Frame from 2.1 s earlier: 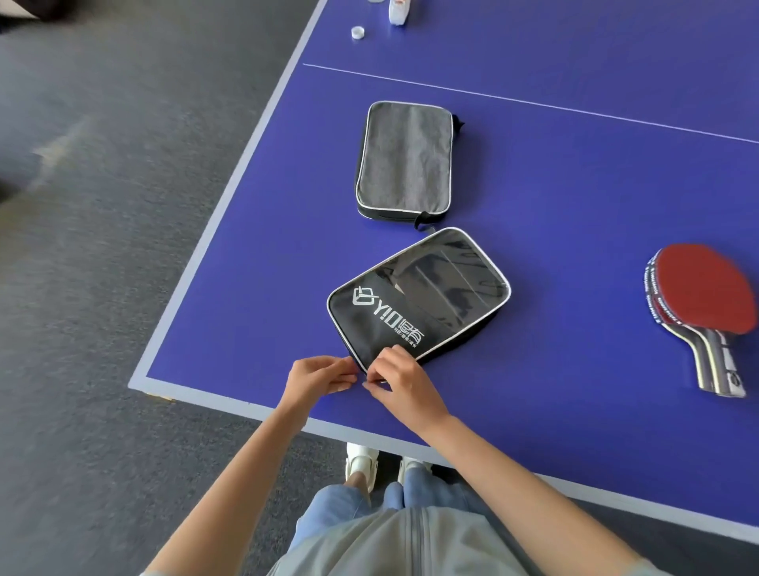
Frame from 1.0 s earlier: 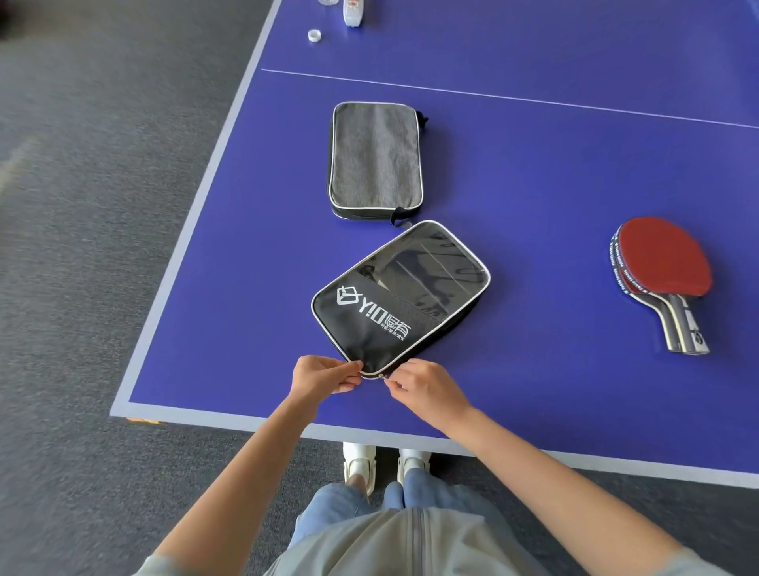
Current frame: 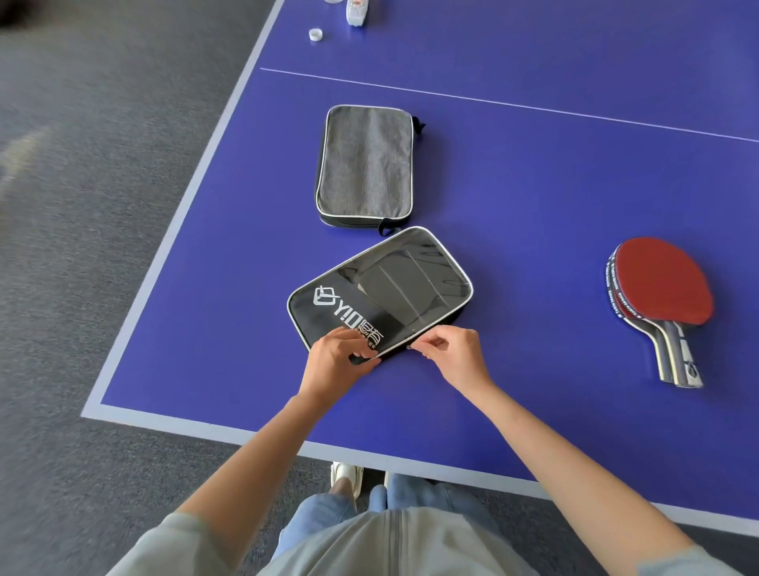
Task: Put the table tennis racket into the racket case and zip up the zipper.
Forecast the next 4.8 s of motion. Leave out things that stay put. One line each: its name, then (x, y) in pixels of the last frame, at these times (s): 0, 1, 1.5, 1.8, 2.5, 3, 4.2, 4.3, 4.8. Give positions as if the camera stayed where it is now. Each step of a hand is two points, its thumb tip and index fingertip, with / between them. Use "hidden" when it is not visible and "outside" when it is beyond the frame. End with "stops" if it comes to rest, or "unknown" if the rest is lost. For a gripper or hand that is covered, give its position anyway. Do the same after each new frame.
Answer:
black racket case with white logo: (381, 295) (365, 311) (366, 312) (366, 315) (366, 316) (367, 319) (370, 312) (363, 307) (353, 298)
left hand: (376, 362)/(370, 361) (425, 307)/(426, 280) (425, 313)/(427, 284) (424, 321)/(429, 292) (426, 321)/(430, 291) (427, 334)/(437, 306) (409, 304)/(386, 269) (401, 295)/(375, 263) (377, 274)/(357, 246)
right hand: (416, 345)/(419, 347) (456, 344)/(463, 343) (466, 313)/(468, 313) (460, 323)/(457, 318) (461, 326)/(460, 324) (468, 284)/(467, 287) (430, 297)/(432, 272) (424, 285)/(422, 264) (405, 265)/(406, 247)

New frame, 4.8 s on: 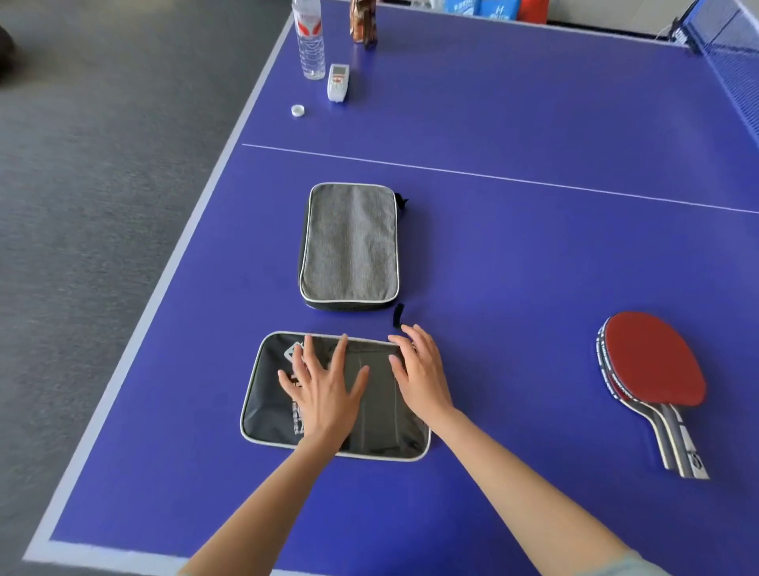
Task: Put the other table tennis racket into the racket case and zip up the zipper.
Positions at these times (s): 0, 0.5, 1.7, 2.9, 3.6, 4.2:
gray fabric racket case: (350, 245) (349, 243) (533, 417) (555, 433) (532, 395) (544, 406)
left hand: (365, 366)/(343, 334) (321, 282)/(298, 274) (489, 411)/(473, 401) (526, 393)/(514, 418) (484, 377)/(478, 370) (531, 372)/(542, 365)
right hand: (394, 353)/(394, 332) (387, 304)/(387, 304) (584, 454)/(591, 431) (572, 418)/(564, 391) (595, 420)/(588, 420) (602, 317)/(586, 309)

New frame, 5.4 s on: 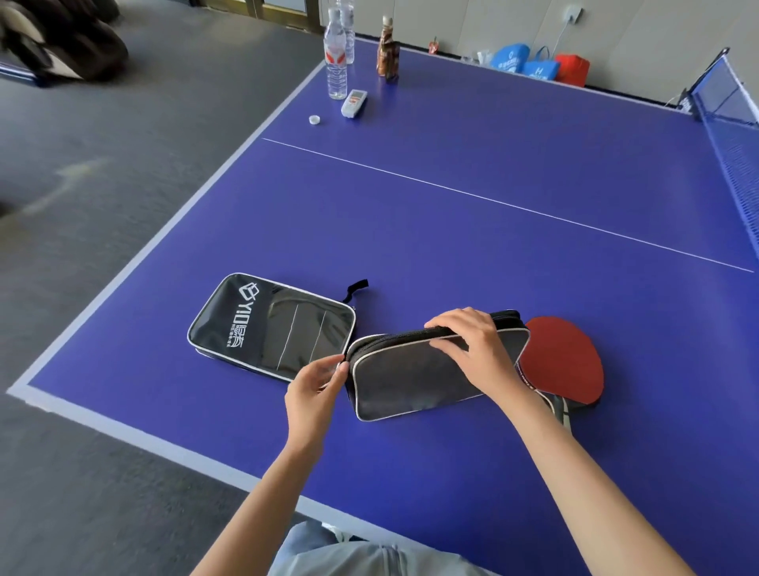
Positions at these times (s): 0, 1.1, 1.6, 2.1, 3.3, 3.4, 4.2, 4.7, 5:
gray fabric racket case: (435, 369) (449, 381) (445, 384) (392, 385) (410, 394) (409, 399) (426, 386) stops
left hand: (346, 364)/(347, 358) (358, 378)/(368, 390) (420, 344)/(425, 332) (468, 348)/(463, 324) (474, 343)/(488, 334) (479, 355)/(493, 347) (510, 358)/(506, 328) (514, 356)/(508, 325) (514, 357)/(498, 345)
right hand: (430, 341)/(428, 327) (451, 342)/(452, 330) (478, 351)/(495, 323) (489, 358)/(485, 351) (509, 404)/(511, 398) (515, 391)/(518, 386) (507, 334)/(515, 332) (518, 337)/(524, 336) (530, 348)/(541, 352)

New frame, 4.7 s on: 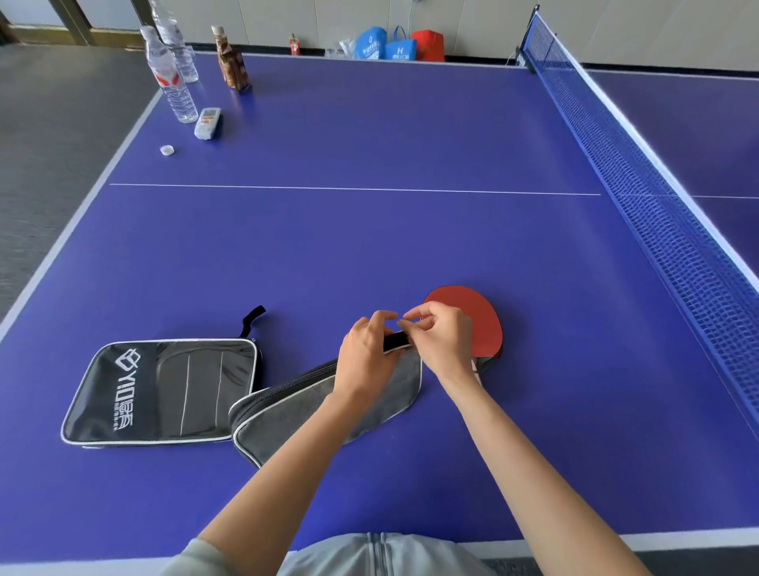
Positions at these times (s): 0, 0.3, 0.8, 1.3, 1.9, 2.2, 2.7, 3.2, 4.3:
gray fabric racket case: (328, 400) (330, 400) (333, 405) (333, 409) (336, 416) (361, 395) (381, 399) (392, 395) (390, 402)
left hand: (404, 341)/(393, 313) (402, 343)/(387, 336) (406, 354)/(393, 343) (402, 357)/(392, 353) (374, 351)/(376, 351) (307, 344)/(303, 348) (302, 343)/(305, 347) (290, 368)/(289, 367) (330, 342)/(327, 357)
right hand: (402, 322)/(406, 320) (418, 328)/(428, 328) (424, 337)/(432, 332) (391, 341)/(399, 340) (385, 363)/(385, 352) (412, 351)/(412, 343) (331, 360)/(329, 346) (349, 361)/(350, 347) (386, 350)/(393, 364)

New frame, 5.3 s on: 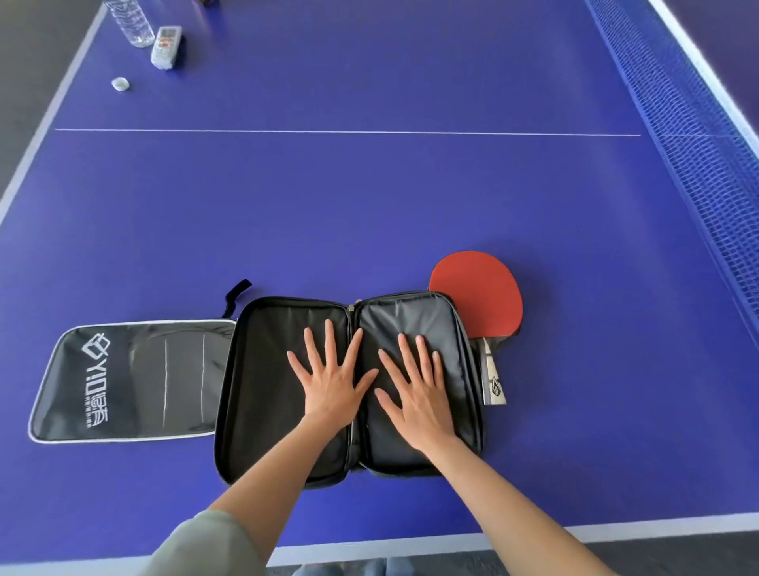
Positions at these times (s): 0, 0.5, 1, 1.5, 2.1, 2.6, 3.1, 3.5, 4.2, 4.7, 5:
stack of red table tennis rackets: (477, 312) (477, 312) (476, 313) (507, 310) (435, 345) (417, 361) (418, 362) (415, 363) (410, 359) stops
left hand: (373, 367)/(352, 326) (378, 369)/(350, 332) (379, 368)/(354, 330) (379, 369)/(354, 330) (367, 365)/(353, 328) (365, 374)/(354, 336) (367, 370)/(355, 334) (380, 362)/(362, 338) (379, 373)/(360, 340) (276, 359)/(235, 323) (254, 362)/(250, 360)
right hand: (378, 390)/(383, 352) (472, 366)/(507, 345) (481, 369)/(498, 353) (510, 354)/(539, 341) (428, 393)/(463, 379) (406, 406)/(441, 399) (402, 401)/(458, 385) (421, 376)/(460, 345) (430, 371)/(460, 349) (424, 379)/(449, 346) (423, 378)/(449, 346)

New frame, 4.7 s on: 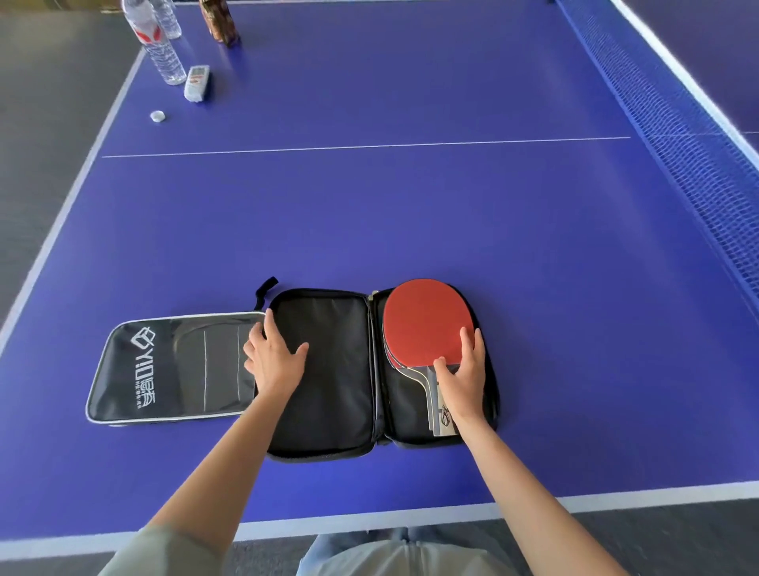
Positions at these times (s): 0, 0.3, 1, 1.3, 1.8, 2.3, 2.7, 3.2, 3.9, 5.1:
gray fabric racket case: (376, 369) (376, 368) (440, 357) (442, 362) (439, 363) stops
left hand: (304, 344)/(267, 312) (285, 345)/(281, 345) (437, 294)/(448, 307) (427, 338)/(427, 305) (465, 348)/(456, 311) (467, 339)/(456, 303) stops
right hand: (440, 359)/(462, 328) (439, 357)/(461, 328) (446, 329)/(442, 302) (478, 337)/(482, 345) (475, 341)/(477, 333) (452, 284)/(438, 270) (400, 274)/(379, 290) (389, 283)/(369, 302) (378, 282)/(381, 289) (488, 339)/(487, 340)

